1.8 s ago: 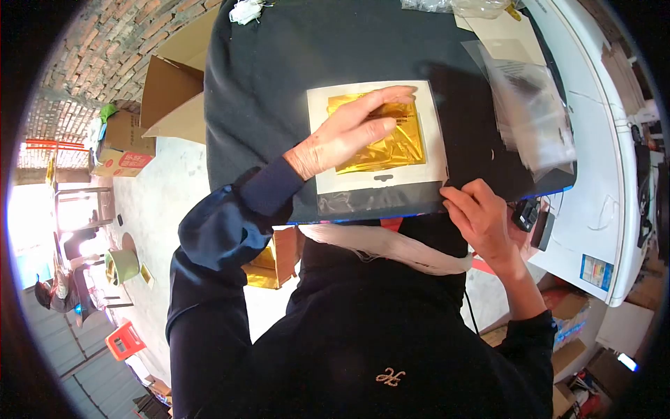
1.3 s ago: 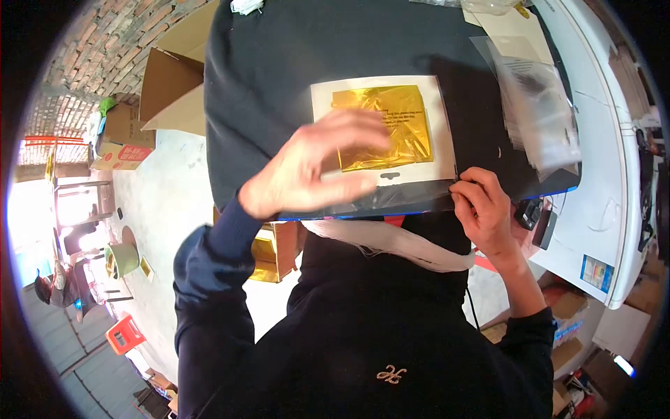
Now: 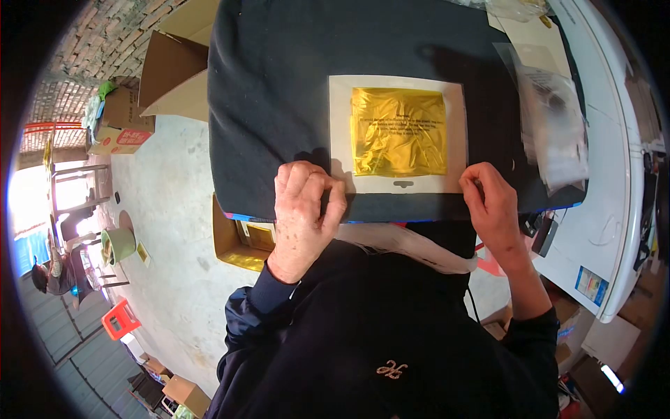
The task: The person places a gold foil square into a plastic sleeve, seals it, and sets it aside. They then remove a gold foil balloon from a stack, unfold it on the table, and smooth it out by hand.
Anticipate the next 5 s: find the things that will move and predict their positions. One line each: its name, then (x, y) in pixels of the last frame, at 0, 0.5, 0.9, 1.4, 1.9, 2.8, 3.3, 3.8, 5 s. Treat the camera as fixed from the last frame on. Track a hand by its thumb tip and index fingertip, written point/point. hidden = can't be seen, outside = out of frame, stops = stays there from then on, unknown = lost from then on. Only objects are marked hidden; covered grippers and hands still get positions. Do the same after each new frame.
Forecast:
clear plastic sleeve with white card and gold foil square: (398, 135) (399, 130) (398, 128) (399, 130) (398, 131) (353, 157) (336, 177) (255, 228) hidden
left hand: (336, 187)/(331, 187) (340, 176)/(333, 177) (330, 169)/(328, 153) (463, 184)/(462, 128) (457, 179)/(458, 130) (299, 206)/(269, 176) (283, 227)/(260, 208) (217, 248)/(214, 245) (328, 281)/(319, 272)
right hand: (468, 180)/(470, 181) (461, 178)/(466, 169) (461, 178)/(468, 155) (463, 178)/(469, 155) (471, 170)/(476, 158) (431, 166)/(438, 149) (427, 166)/(431, 150) (429, 166)/(432, 156) (431, 267)/(414, 250)

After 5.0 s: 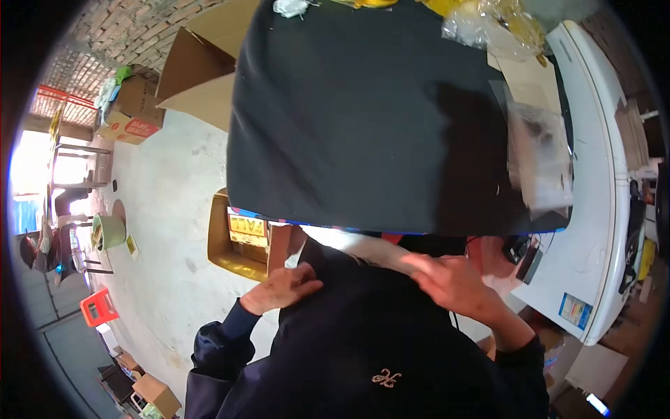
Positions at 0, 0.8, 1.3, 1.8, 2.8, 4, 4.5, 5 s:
left hand: (320, 285)/(312, 277) (318, 260)/(312, 259) (260, 269)/(332, 247) (346, 304)/(379, 267) (423, 307)/(430, 282) (388, 309)/(399, 287) (384, 320)/(395, 300) (322, 267)/(318, 282)
right hand: (419, 275)/(403, 258) (328, 251)/(320, 254) (313, 283)/(305, 268) (494, 384)/(458, 330) (526, 325)/(526, 331) (508, 296)/(506, 298) (530, 276)/(529, 276) (582, 210)/(578, 228)

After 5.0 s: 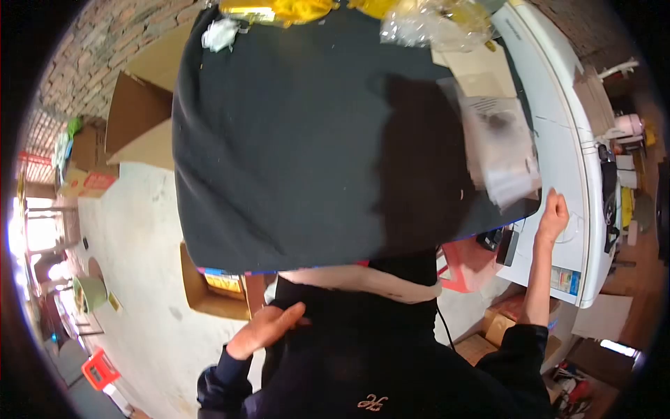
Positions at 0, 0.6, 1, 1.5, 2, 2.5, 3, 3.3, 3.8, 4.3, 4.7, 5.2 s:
crumpled clear plastic bag: (431, 23) (431, 23) (431, 23) (431, 23) (427, 19) (455, 32) (475, 46) stops
left hand: (298, 307)/(299, 319) (263, 248)/(249, 260) (319, 70)/(317, 59) (317, 24)/(304, 7) (315, 24)/(303, 7) (315, 24)/(303, 6) (316, 24)/(303, 7) (316, 25)/(302, 5) (319, 11)/outside outside outside outside
right hand: (552, 190)/(551, 208) (489, 66)/(500, 72) (474, 60)/(491, 70) (476, 63)/(491, 69) outside (449, 7)/(451, 0) (379, 5)/outside (362, 21)/(369, 18) (265, 171)/(180, 120) outside (246, 209)/(232, 175) (306, 387)/(308, 369)

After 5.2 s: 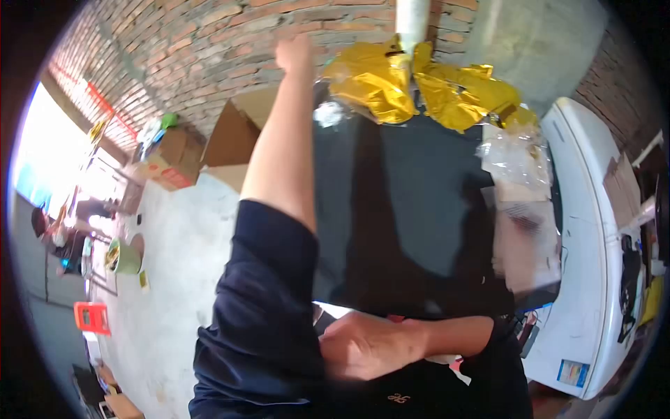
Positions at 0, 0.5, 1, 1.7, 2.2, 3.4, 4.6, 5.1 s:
gold foil letter A balloon: (461, 92) (461, 92) (456, 91) (457, 92) (457, 93) (455, 69) (439, 136) (395, 213)
left hand: (302, 37)/(296, 41) (391, 154)/(397, 147) (440, 138)/(441, 119) (442, 135)/(438, 113) (444, 136)/(440, 116) (460, 109)/(452, 89) (373, 96)/(406, 108) (346, 188)/(324, 155)
right hand: (328, 371)/(337, 358) (447, 125)/(450, 122) (447, 121)/(454, 123) (453, 119)/(457, 121) (455, 110)/(463, 117) (480, 54)/(480, 55) (431, 208)/(427, 196) (389, 299)/(390, 260)

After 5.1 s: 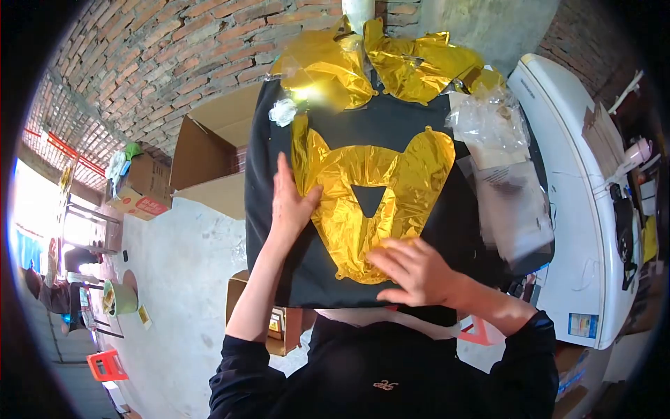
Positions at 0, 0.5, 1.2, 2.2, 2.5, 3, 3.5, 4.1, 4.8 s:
right hand: (381, 295)/(374, 256) (418, 172)/(431, 142) (329, 143)/(324, 116) (356, 110)/(355, 105) (353, 103)/(359, 103) (353, 84)/(357, 84) (354, 107)/(349, 101) (354, 107)/(348, 102) (349, 98)/(357, 96)

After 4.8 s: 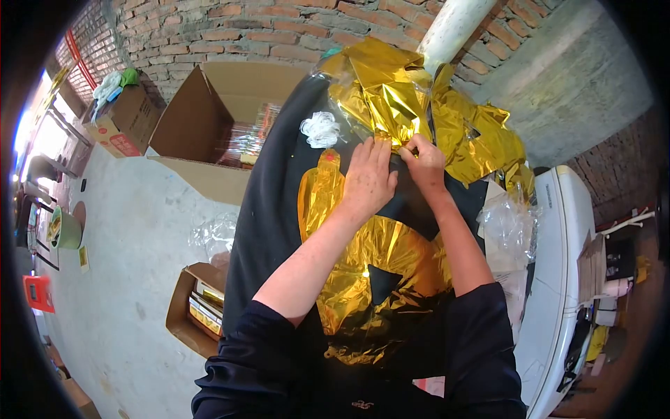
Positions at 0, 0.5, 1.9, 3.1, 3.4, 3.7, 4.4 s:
gold foil balloon: (381, 94) (387, 84) (487, 19) (414, 298) (386, 304) (381, 298) (373, 293)
left hand: (394, 173)/(388, 140) (396, 175)/(389, 148) (398, 175)/(390, 150) (381, 249)/(379, 227) (385, 248)/(381, 224) (387, 242)/(386, 221) (392, 243)/(389, 224)
right hand: (401, 147)/(410, 149) (428, 108)/(432, 110) (571, 4)/(570, 7) (374, 369)/(375, 370) (356, 372)/(358, 372) (352, 370)/(353, 369) (340, 367)/(337, 360)

